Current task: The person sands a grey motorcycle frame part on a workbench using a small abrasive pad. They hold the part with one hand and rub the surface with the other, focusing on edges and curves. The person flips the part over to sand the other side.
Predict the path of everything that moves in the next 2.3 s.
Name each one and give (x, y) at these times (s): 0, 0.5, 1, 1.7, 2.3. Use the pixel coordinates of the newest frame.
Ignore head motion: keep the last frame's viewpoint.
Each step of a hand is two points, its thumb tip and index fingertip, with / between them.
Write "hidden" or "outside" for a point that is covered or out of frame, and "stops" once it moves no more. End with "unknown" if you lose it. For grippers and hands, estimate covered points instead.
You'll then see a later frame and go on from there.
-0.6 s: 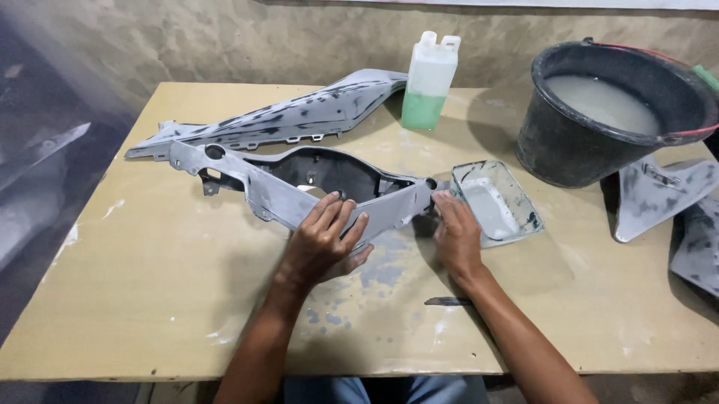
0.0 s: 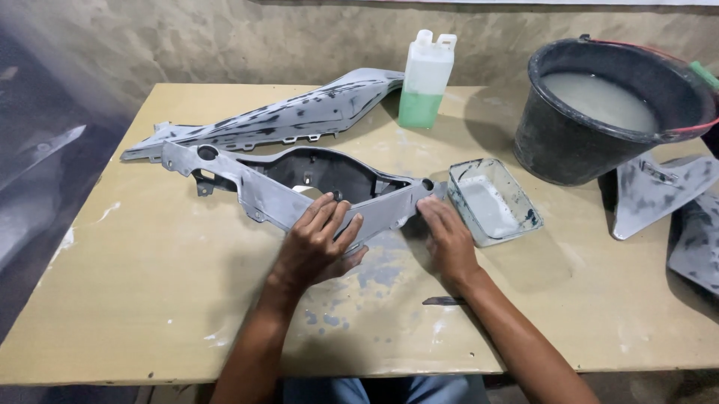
right hand: (429, 227)/(415, 202) (438, 211)/(428, 191) (420, 226)/(403, 209) (417, 232)/(402, 210) (438, 206)/(427, 188)

